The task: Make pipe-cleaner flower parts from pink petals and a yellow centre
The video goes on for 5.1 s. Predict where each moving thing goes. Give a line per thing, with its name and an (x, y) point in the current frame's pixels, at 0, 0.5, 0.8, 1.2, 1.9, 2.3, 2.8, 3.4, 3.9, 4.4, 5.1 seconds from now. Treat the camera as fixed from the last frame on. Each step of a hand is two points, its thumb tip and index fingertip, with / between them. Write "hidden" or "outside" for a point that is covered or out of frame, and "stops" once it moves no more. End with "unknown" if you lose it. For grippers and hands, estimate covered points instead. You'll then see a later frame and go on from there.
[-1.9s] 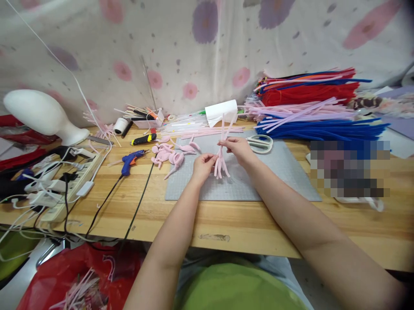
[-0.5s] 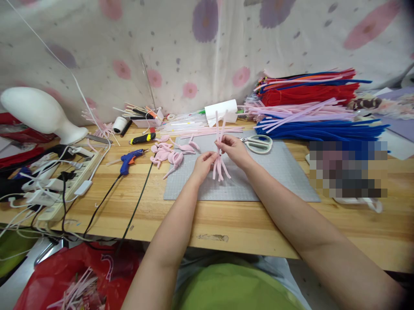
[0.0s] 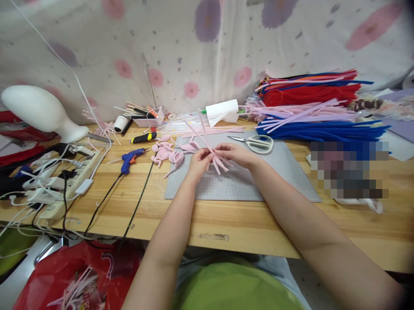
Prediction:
pink pipe-cleaner petal bundle: (213, 155) (215, 157) (210, 156) (206, 152) (208, 151) (209, 153) (205, 155) (209, 153) (221, 152) (221, 152) (212, 153)
left hand: (216, 154)/(215, 152) (217, 156)/(216, 153) (212, 154)/(210, 154) (206, 151)/(205, 152) (207, 150)/(207, 150) (212, 151)/(211, 152) (210, 152)/(206, 156) (210, 147)/(214, 153) (223, 152)/(224, 158) (221, 152)/(225, 160) (212, 147)/(213, 149)
right hand: (214, 153)/(214, 154) (216, 156)/(215, 158) (212, 156)/(217, 156) (208, 156)/(212, 155) (209, 154)/(213, 156) (211, 155)/(214, 156) (211, 156)/(212, 158) (209, 158)/(213, 160) (218, 146)/(216, 147) (216, 142)/(216, 146) (212, 152)/(218, 152)

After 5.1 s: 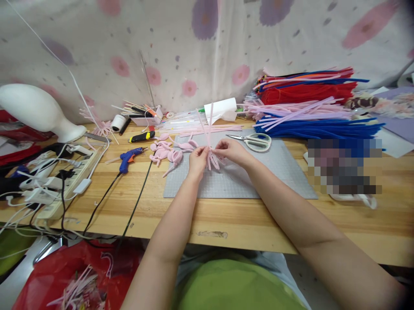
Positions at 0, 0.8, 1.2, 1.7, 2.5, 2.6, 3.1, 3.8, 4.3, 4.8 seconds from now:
pink pipe-cleaner petal bundle: (210, 152) (207, 151) (215, 151) (216, 150) (219, 150) (216, 150) (218, 149) (220, 149) (224, 149) (221, 153)
left hand: (210, 146)/(211, 148) (207, 144)/(207, 147) (216, 150)/(215, 152) (214, 149)/(215, 151) (216, 149)/(218, 151) (216, 146)/(219, 147) (222, 144)/(221, 152) (220, 150)/(221, 157) (223, 149)/(226, 157) (221, 150)/(228, 153)
right hand: (211, 151)/(217, 150) (207, 154)/(213, 152) (213, 146)/(213, 148) (213, 146)/(215, 147) (216, 143)/(219, 146) (214, 144)/(218, 147) (215, 142)/(219, 145) (223, 137)/(223, 142) (227, 138)/(227, 138) (218, 142)/(219, 144)

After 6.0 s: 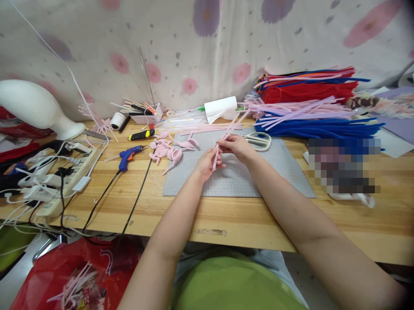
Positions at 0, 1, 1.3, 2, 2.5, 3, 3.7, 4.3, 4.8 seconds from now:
pink pipe-cleaner petal bundle: (217, 151) (209, 149) (210, 150) (212, 143) (210, 147) (212, 148) (208, 145) (213, 145) (215, 148)
left hand: (218, 148)/(222, 151) (210, 143)/(212, 146) (212, 149)/(212, 148) (213, 145)/(213, 148) (208, 146)/(211, 145) (213, 144)/(216, 147) (207, 141)/(209, 142) (212, 143)/(213, 144) (217, 143)/(219, 145)
right hand: (216, 142)/(218, 144) (213, 142)/(211, 141) (213, 145)/(212, 147) (212, 139)/(214, 142) (211, 140)/(208, 141) (210, 141)/(211, 142) (215, 133)/(215, 134) (211, 138)/(212, 140) (213, 139)/(216, 140)

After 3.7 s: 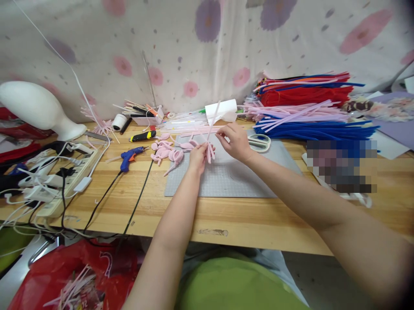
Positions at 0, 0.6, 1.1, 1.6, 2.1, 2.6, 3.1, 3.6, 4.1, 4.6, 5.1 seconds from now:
pink pipe-cleaner petal bundle: (209, 146) (214, 147) (215, 149) (206, 150) (196, 145) (215, 140) (223, 142) (225, 141) (227, 143) (225, 144) (223, 148)
left hand: (208, 143)/(210, 144) (212, 144)/(214, 145) (218, 145)/(220, 147) (203, 143)/(205, 142) (192, 138)/(195, 136) (221, 140)/(222, 140) (218, 134)/(221, 134) (225, 135)/(226, 136) (232, 136)/(229, 140) (227, 136)/(226, 138) (224, 138)/(224, 136)
right hand: (216, 135)/(215, 136) (212, 140)/(213, 141) (214, 141)/(217, 141) (215, 144)/(218, 146) (213, 153)/(214, 152) (218, 146)/(218, 149) (223, 143)/(222, 146) (228, 141)/(225, 144) (228, 141)/(224, 144) (224, 146)/(224, 147) (220, 148)/(220, 150)

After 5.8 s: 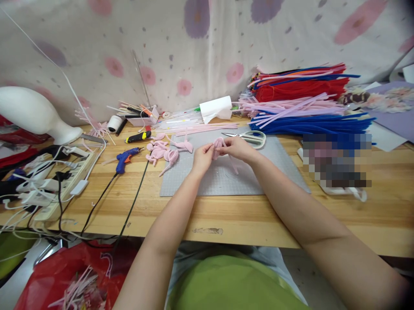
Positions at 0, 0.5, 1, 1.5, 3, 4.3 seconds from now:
left hand: (216, 146)/(219, 145) (216, 143)/(219, 146) (218, 147)/(221, 151) (220, 148)/(223, 153) (223, 149)/(223, 155) (213, 145)/(218, 154)
right hand: (214, 150)/(217, 151) (217, 138)/(217, 144) (215, 145)/(215, 145) (214, 139)/(214, 140) (212, 130)/(214, 135) (208, 138)/(211, 139)

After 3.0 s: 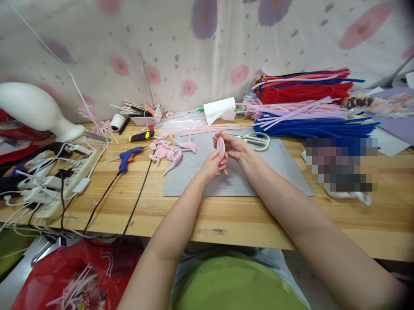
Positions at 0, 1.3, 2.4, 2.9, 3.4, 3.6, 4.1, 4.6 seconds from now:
pink pipe-cleaner petal bundle: (221, 149) (217, 150) (216, 147) (211, 146) (214, 145) (214, 146) (204, 146) (205, 147)
left hand: (228, 150)/(227, 156) (218, 146)/(222, 155) (221, 148)/(222, 151) (212, 148)/(216, 152) (215, 145)/(218, 153) (216, 147)/(219, 153) (208, 146)/(211, 147) (209, 147)/(211, 150)
right hand: (217, 131)/(218, 136) (213, 139)/(215, 140) (212, 135)/(215, 136) (211, 137)/(211, 138) (209, 142)/(212, 143) (209, 144)/(212, 146) (210, 148)/(216, 143) (214, 152)/(211, 152)

